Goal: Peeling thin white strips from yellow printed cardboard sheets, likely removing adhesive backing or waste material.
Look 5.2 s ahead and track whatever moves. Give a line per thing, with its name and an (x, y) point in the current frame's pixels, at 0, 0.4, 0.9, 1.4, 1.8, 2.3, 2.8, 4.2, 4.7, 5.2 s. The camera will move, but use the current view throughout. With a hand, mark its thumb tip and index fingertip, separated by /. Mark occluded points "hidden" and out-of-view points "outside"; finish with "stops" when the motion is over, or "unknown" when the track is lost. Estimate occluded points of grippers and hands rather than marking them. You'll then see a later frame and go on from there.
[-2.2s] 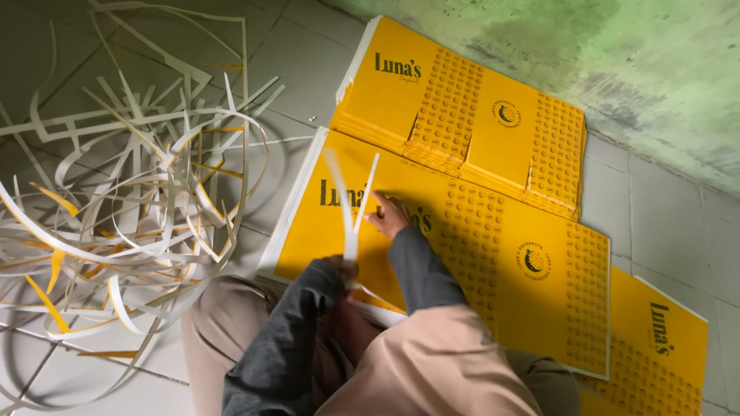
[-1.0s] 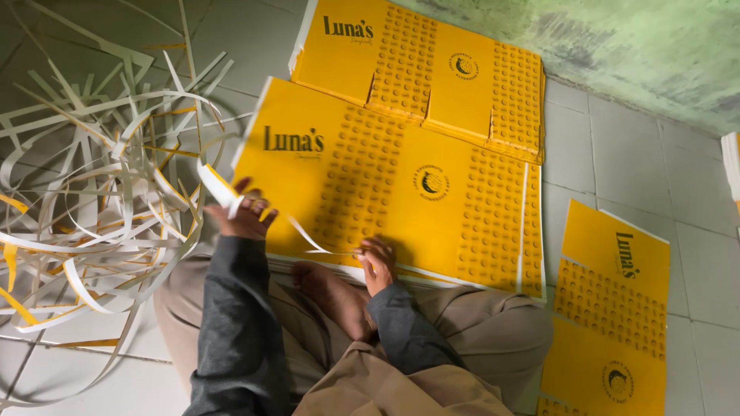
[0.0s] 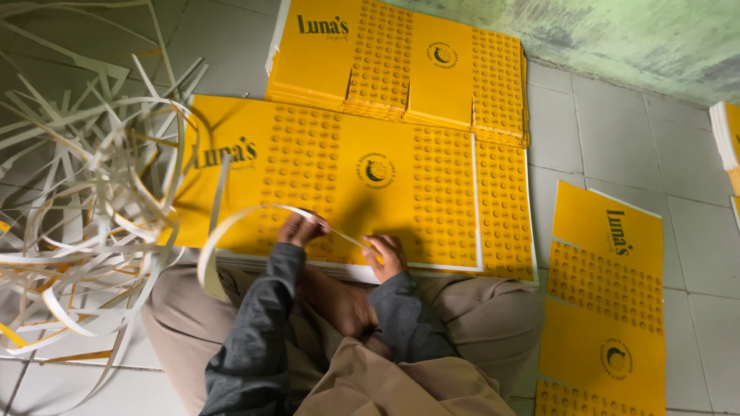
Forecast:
yellow printed cardboard sheet: (327, 179) (303, 172) (295, 171) (296, 170) (298, 173) (299, 173) (300, 170) (310, 172) (316, 172) (319, 167)
long white cardboard trim strip: (272, 207) (287, 216) (288, 214) (287, 219) (306, 259) (309, 257) (307, 260) (332, 268) (252, 298) (96, 250)
left hand: (316, 217)/(320, 220) (262, 204)/(269, 206) (242, 203)/(248, 204) (214, 207)/(222, 208) (371, 262)/(366, 230) (368, 270)/(373, 241) (364, 273)/(371, 241) (372, 282)/(374, 243) (321, 245)/(321, 243) (106, 234)/(94, 251)
right hand: (364, 250)/(363, 235) (382, 250)/(380, 239) (414, 250)/(421, 246) (437, 253)/(443, 249) (442, 230)/(447, 231) (445, 231)/(447, 223) (457, 218)/(459, 218) (483, 199)/(487, 197) (325, 291)/(316, 260) (426, 250)/(448, 232)

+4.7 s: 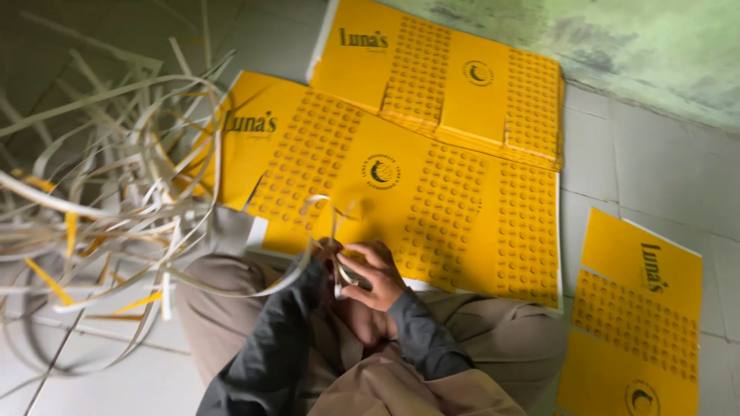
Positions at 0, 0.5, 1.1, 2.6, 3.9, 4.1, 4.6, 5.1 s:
yellow printed cardboard sheet: (343, 173) (347, 170) (351, 166) (433, 69) stops
long white cardboard trim strip: (272, 289) (136, 228) hidden hidden hidden hidden hidden hidden
left hand: (342, 245)/(341, 244) (147, 214)/(133, 229) (264, 235)/(258, 220) (365, 91)/(351, 67) (292, 211)/(273, 189) (285, 220)/(265, 203) (259, 215)/(249, 210) (248, 196)/(227, 178)
right hand: (343, 289)/(337, 257) (445, 260)/(469, 244) (468, 247)/(485, 235) (554, 141)/(556, 140) (393, 237)/(394, 215) (366, 263)/(362, 239) (371, 264)/(370, 239) (365, 264)/(365, 241)

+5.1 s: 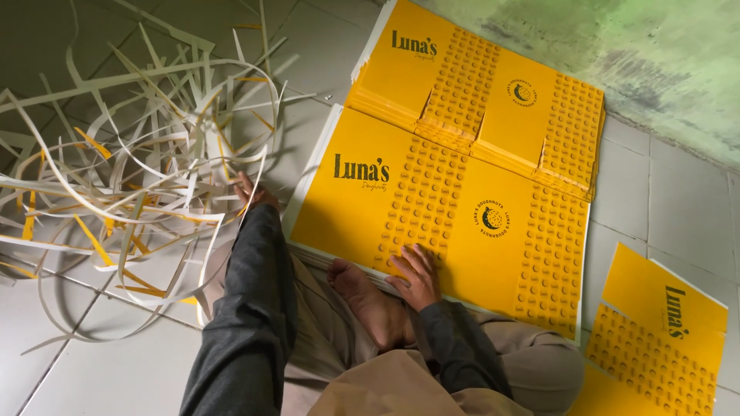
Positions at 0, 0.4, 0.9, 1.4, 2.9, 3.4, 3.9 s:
yellow printed cardboard sheet: (442, 214) (442, 214) (441, 210) (441, 215) (444, 213) (442, 205) (476, 224)
long white cardboard trim strip: hidden hidden hidden hidden (340, 260) (337, 246) (374, 261)
left hand: (277, 193)/(259, 174) (288, 185)/(294, 183) (234, 179)/(230, 183) (294, 191)/(293, 184) (289, 202)/(293, 198) (298, 192)/(297, 185) (336, 220)/(326, 209)
right hand: (385, 278)/(389, 255) (391, 273)/(390, 261) (399, 269)/(400, 269) (389, 276)/(392, 276) (393, 275)/(389, 268) (391, 275)/(390, 260) (445, 278)/(443, 279)

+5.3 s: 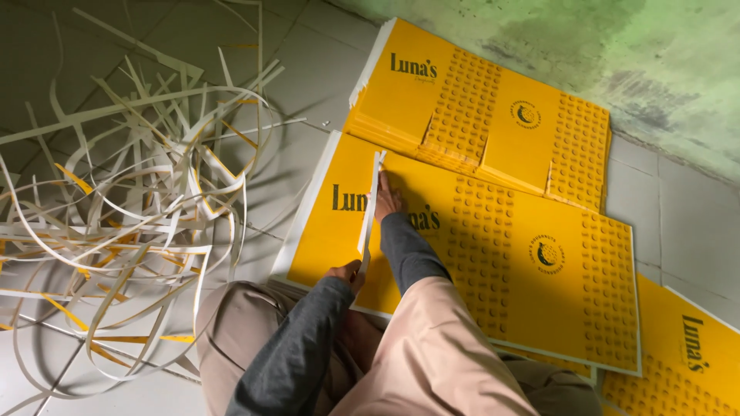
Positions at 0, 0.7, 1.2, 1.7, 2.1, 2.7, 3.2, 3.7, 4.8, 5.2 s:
yellow printed cardboard sheet: (499, 252) (495, 247) (490, 256) (497, 265) (486, 259) (478, 253) (434, 233) (436, 234) (398, 217) (382, 208)
long white cardboard trim strip: (361, 266) (354, 268) (336, 262) (359, 274) (335, 264) (322, 269) (294, 265) (332, 283) (341, 259) (341, 259)
left hand: (364, 275)/(362, 270) (355, 277)/(353, 265) (348, 271)/(335, 251) (338, 288)/(346, 276) (345, 266)/(339, 257) (325, 258)/(322, 251) (258, 250)/(267, 248) (412, 291)/(403, 295) (353, 257)/(357, 269) (319, 249)/(328, 256)
right hand: (376, 197)/(378, 172) (368, 178)/(375, 155) (363, 246)/(365, 223) (374, 300)/(373, 279) (387, 302)/(386, 297) (401, 298)/(417, 273) (398, 299)/(402, 289) (414, 302)/(411, 290) (416, 297)/(421, 273) (449, 307)/(458, 285)

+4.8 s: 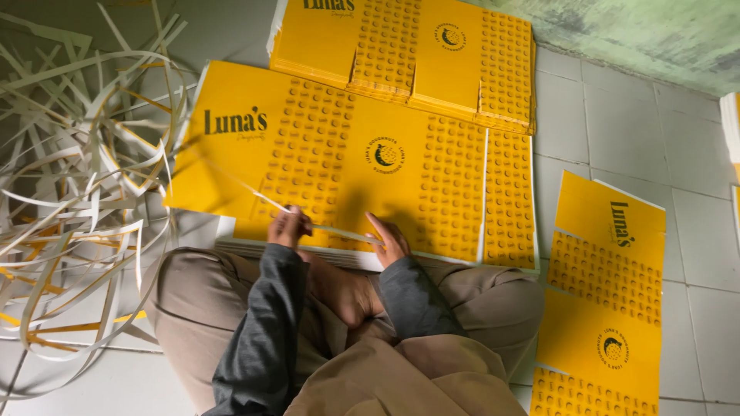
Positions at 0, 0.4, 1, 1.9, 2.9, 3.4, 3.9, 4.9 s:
yellow printed cardboard sheet: (335, 159) (319, 154) (316, 151) (316, 156) (317, 154) (322, 150) (326, 148) (329, 155)
long white cardboard trim strip: (283, 209) (281, 208) (285, 213) (292, 198) (289, 230) (294, 228) (293, 226) (87, 237)
short white cardboard trim strip: (483, 194) (483, 194) (483, 194) (484, 185) (485, 166) (487, 150) (510, 135) hidden
left hand: (297, 207)/(305, 218) (257, 202)/(268, 207) (304, 211)/(300, 197) (419, 256)/(417, 225) (422, 258)/(416, 226) (421, 258)/(416, 228) (416, 255)/(418, 227) (44, 219)/(34, 239)
right hand: (367, 233)/(367, 210) (402, 239)/(405, 215) (439, 254)/(446, 245) (449, 240)/(462, 232) (463, 202)/(467, 195) (486, 182)/(490, 180) (503, 159)/(503, 163) (457, 233)/(472, 220)

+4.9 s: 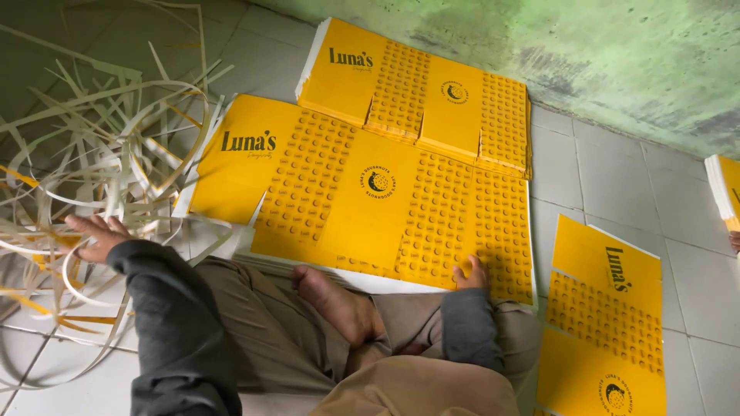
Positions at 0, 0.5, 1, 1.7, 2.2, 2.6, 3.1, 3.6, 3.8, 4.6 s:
yellow printed cardboard sheet: (335, 185) (336, 187) (361, 180) (410, 105) (414, 90) (416, 87) (415, 98) stops
left hand: (78, 215)/(63, 235) (291, 233)/(282, 215) (258, 223)/(251, 205) (321, 151)/(311, 121) (329, 123)/(305, 96) (326, 125)/(304, 99) (273, 215)/(255, 195) (263, 229)/(256, 221) (261, 227)/(256, 219) (255, 225)/(251, 218)
right hand: (451, 264)/(466, 252) (441, 263)/(471, 253) (492, 249)/(500, 243) (514, 174)/(528, 175) (518, 153)/(526, 154) (511, 145)/(529, 146) (392, 259)/(393, 235) (363, 279)/(364, 250) stops

